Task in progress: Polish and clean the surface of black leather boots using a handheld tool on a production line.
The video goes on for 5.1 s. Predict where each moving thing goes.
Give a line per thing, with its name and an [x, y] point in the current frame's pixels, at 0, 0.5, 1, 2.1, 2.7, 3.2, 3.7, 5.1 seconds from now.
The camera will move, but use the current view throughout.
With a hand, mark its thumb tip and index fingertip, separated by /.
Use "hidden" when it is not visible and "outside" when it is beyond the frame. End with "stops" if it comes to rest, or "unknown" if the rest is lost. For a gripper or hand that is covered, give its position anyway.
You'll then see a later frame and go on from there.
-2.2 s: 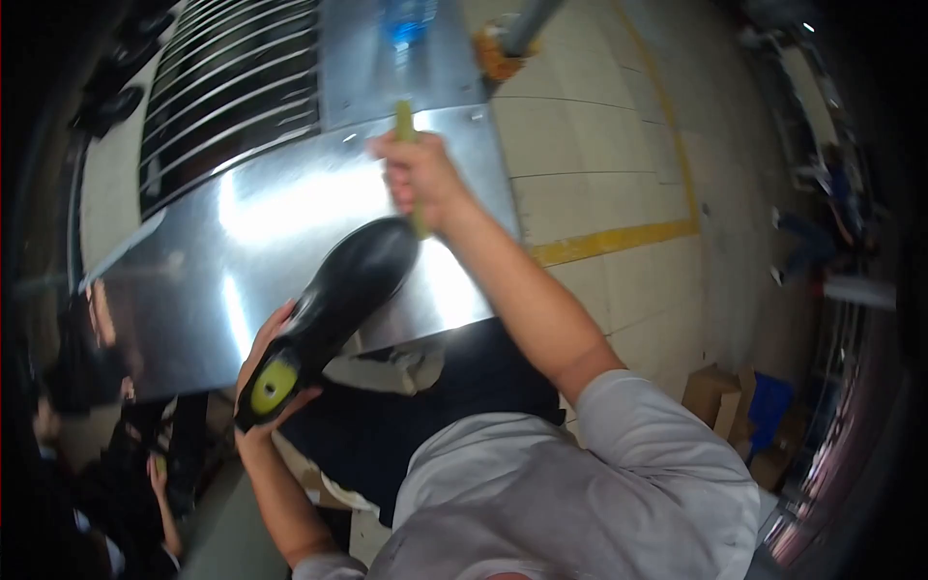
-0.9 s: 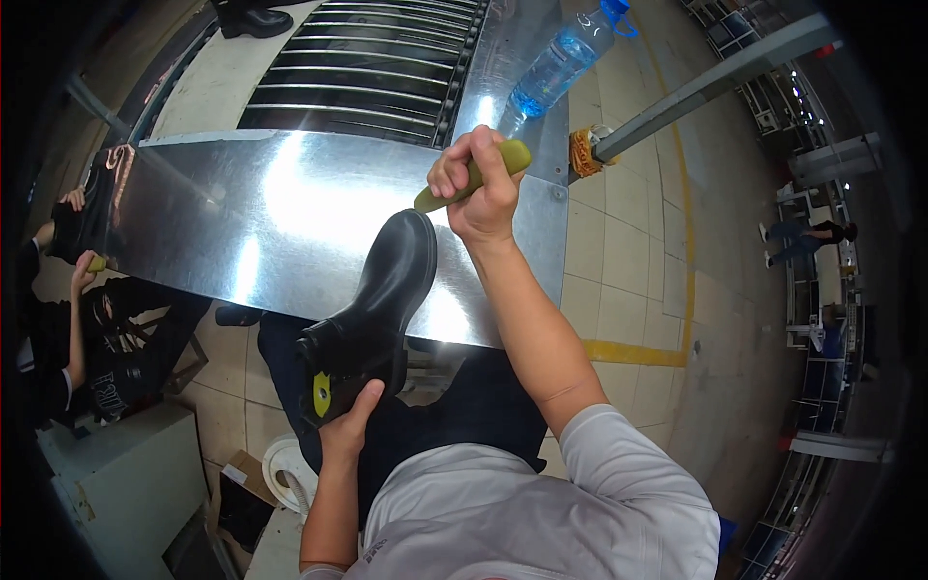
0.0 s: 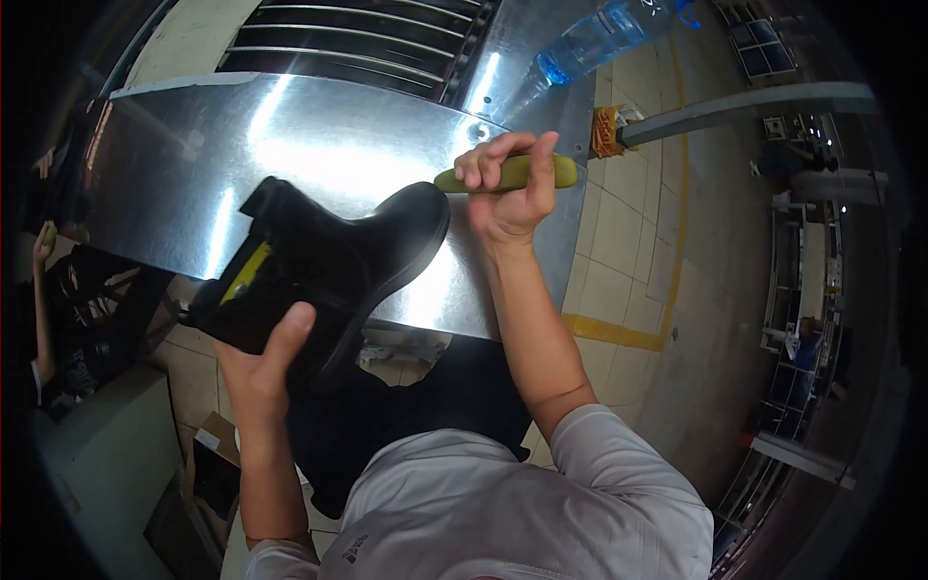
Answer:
olive-green handheld polishing tool: [506, 174] [505, 236] [441, 344] [518, 246] [426, 100] [398, 76] [575, 213] [562, 245]
black leather ankle boot: [322, 278] [315, 281] [319, 289] [390, 285] [401, 282] [401, 278] [392, 285] [440, 283]
left hand: [301, 310]/[277, 268] [301, 307]/[280, 280] [301, 306]/[284, 281] [435, 352]/[413, 320] [450, 359]/[438, 329] [455, 354]/[442, 326] [434, 353]/[418, 320] [415, 304]/[440, 232]
right hand: [562, 137]/[499, 153] [534, 219]/[478, 216] [373, 379]/[387, 317] [549, 186]/[506, 190] [406, 26]/[407, 60] [371, 14]/[375, 41] [600, 149]/[569, 171] [571, 200]/[546, 220]

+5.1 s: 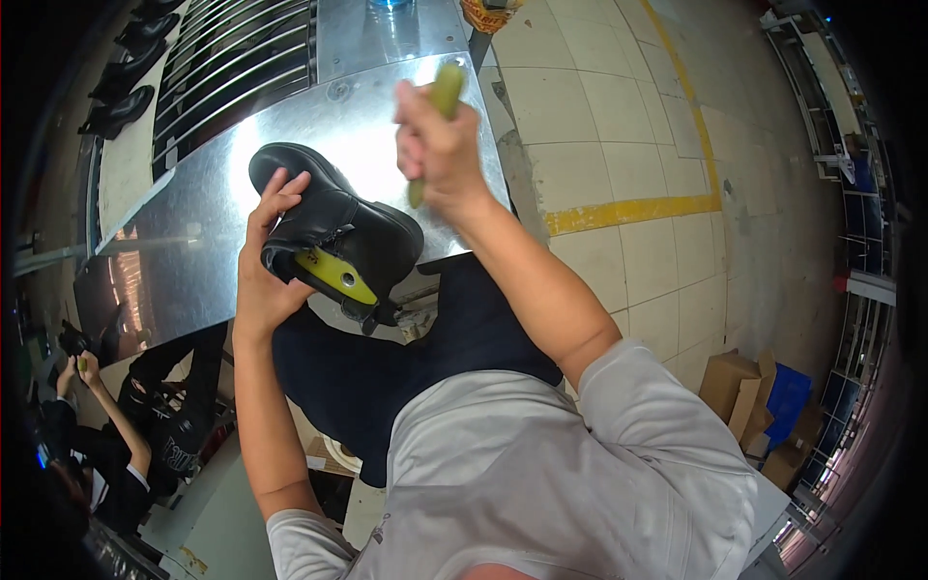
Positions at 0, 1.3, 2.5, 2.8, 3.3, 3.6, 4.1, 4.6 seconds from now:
olive-green handheld polishing tool: [434, 133] [268, 225] [250, 206] [304, 188] [273, 186] [271, 185] [287, 120] [382, 92]
black leather ankle boot: [336, 235] [286, 352] [278, 343] [255, 324] [259, 327] [256, 330] [261, 299] [270, 238]
left hand: [332, 263]/[301, 195] [273, 358]/[255, 344] [287, 351]/[246, 341] [265, 337]/[232, 327] [272, 341]/[228, 340] [274, 336]/[231, 342] [271, 283]/[221, 277] [214, 238]/[190, 235]
right hand: [403, 89]/[405, 121] [238, 220]/[249, 239] [211, 191]/[233, 205] [269, 150]/[265, 164] [247, 143]/[239, 159] [244, 170]/[249, 190] [270, 142]/[267, 114] [364, 107]/[386, 102]

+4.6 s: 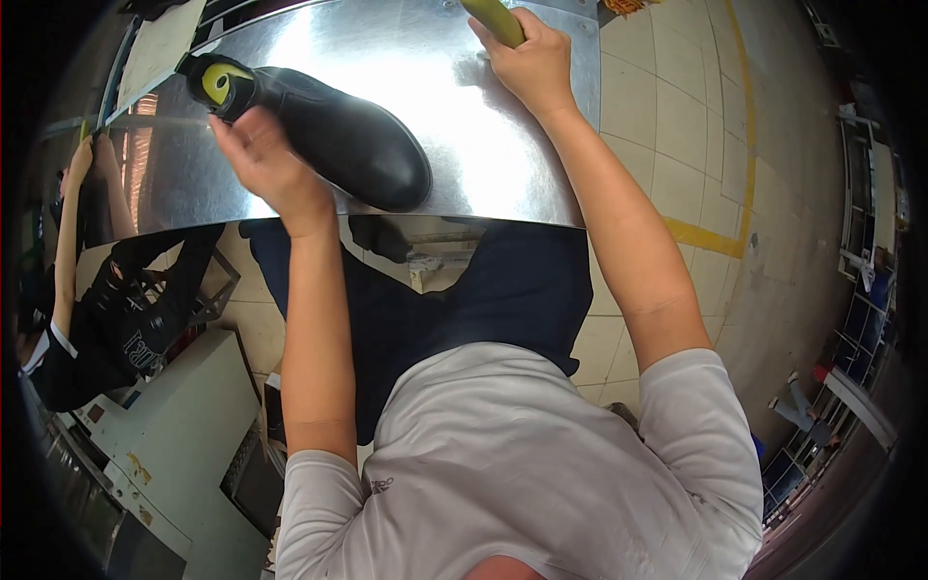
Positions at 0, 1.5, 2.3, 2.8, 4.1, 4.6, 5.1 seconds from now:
olive-green handheld polishing tool: [496, 22] [468, 118] [306, 58] [200, 57] [556, 29] [557, 28] [571, 54]
black leather ankle boot: [319, 133] [284, 181] [278, 186] [277, 186] [208, 561] outside hidden
left hand: [254, 114]/[221, 108] [169, 218]/[207, 165] [183, 213]/[219, 164] [192, 202]/[225, 161] [217, 567]/[217, 568] outside outside
right hand: [471, 29]/[495, 33] [435, 59]/[446, 81] [258, 55]/[291, 58] [165, 89]/[191, 80] outside outside [562, 14]/[562, 19]

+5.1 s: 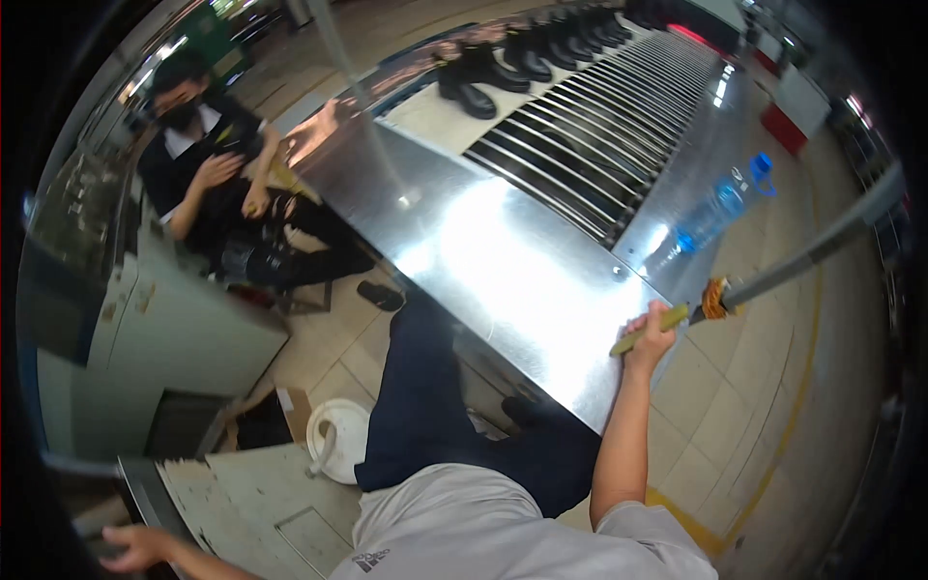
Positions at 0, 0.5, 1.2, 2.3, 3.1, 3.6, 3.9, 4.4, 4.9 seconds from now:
olive-green handheld polishing tool: [648, 331] [647, 332] [522, 233] [502, 236] [537, 244] [590, 338] [616, 310] [596, 235] [594, 257]
black leather ankle boot: [463, 87] [463, 87] [463, 87] [434, 104] [460, 258] [492, 289] [511, 287] stops
right hand: [656, 303]/[654, 306] [652, 303]/[652, 307] [505, 218]/[515, 221] [485, 225]/[499, 224] [533, 221]/[535, 227] [587, 313]/[588, 314] [602, 290]/[610, 282] [610, 206]/[592, 216] [608, 231]/[590, 242]

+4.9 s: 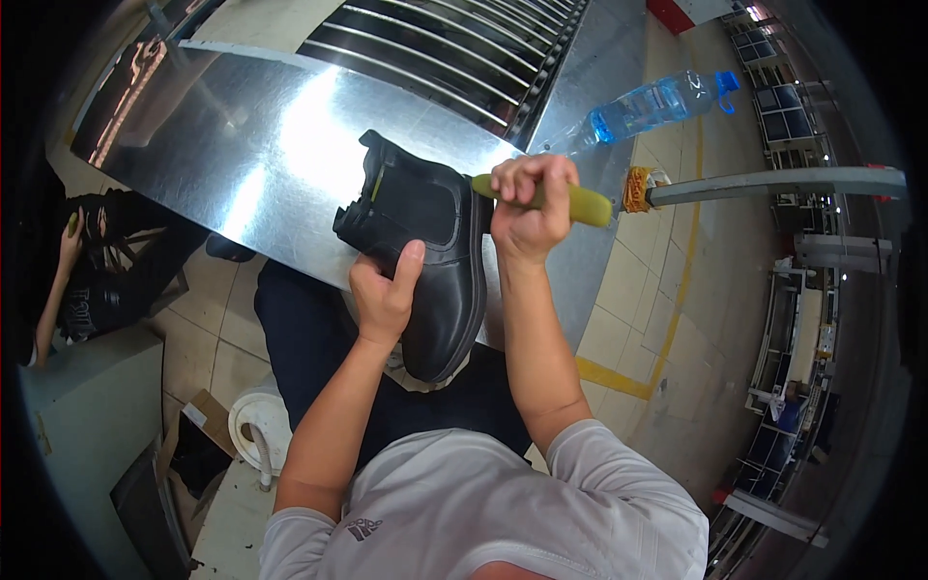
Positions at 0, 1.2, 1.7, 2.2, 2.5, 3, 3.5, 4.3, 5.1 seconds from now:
olive-green handheld polishing tool: [542, 197] [535, 323] [430, 462] [512, 295] [455, 253] [438, 253] [605, 325] [571, 307] [488, 237]
black leather ankle boot: [425, 246] [410, 273] [418, 279] [334, 330] [350, 331] [362, 340] [545, 366] [521, 343] [436, 324]
left hand: [414, 244]/[412, 236] [418, 235]/[416, 232] [410, 221]/[402, 212] [298, 361]/[274, 308] [327, 366]/[298, 307] [324, 360]/[296, 304] [425, 343]/[442, 310] [435, 357]/[447, 326] [444, 368]/[463, 347]
right hand: [563, 163]/[533, 174] [532, 300]/[508, 299] [396, 464]/[395, 454] [497, 262]/[481, 279] [456, 205]/[438, 231] [420, 214]/[414, 237] [606, 294]/[591, 300] [565, 274]/[551, 290] [444, 221]/[451, 232]

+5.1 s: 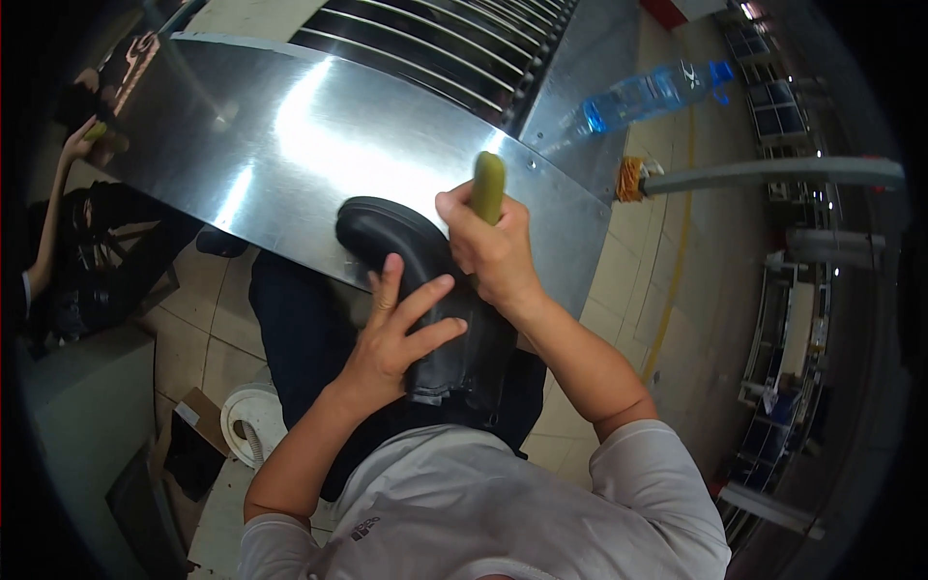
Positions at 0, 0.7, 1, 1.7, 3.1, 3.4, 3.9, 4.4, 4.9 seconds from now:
olive-green handheld polishing tool: [486, 215] [338, 120] [440, 92] [525, 254] [541, 212] [511, 184] [546, 179] [544, 165] [548, 168]
black leather ankle boot: [432, 302] [440, 287] [446, 284] [468, 232] [423, 230] [417, 227] [424, 241] [238, 553] hidden
left hand: [439, 353]/[459, 329] [439, 351]/[477, 318] [434, 340]/[479, 317] [420, 284]/[461, 215] [498, 280]/[486, 227] [499, 292]/[499, 280] [401, 267]/[351, 187] [257, 571]/[196, 548] unknown
right hand: [441, 197]/[447, 209] [289, 113]/[312, 128] [412, 49]/[418, 74] [531, 216]/[518, 218] [547, 172]/[534, 179] [506, 148]/[502, 156] [555, 143]/[548, 150] [557, 127]/[544, 137] [550, 130]/[538, 137]

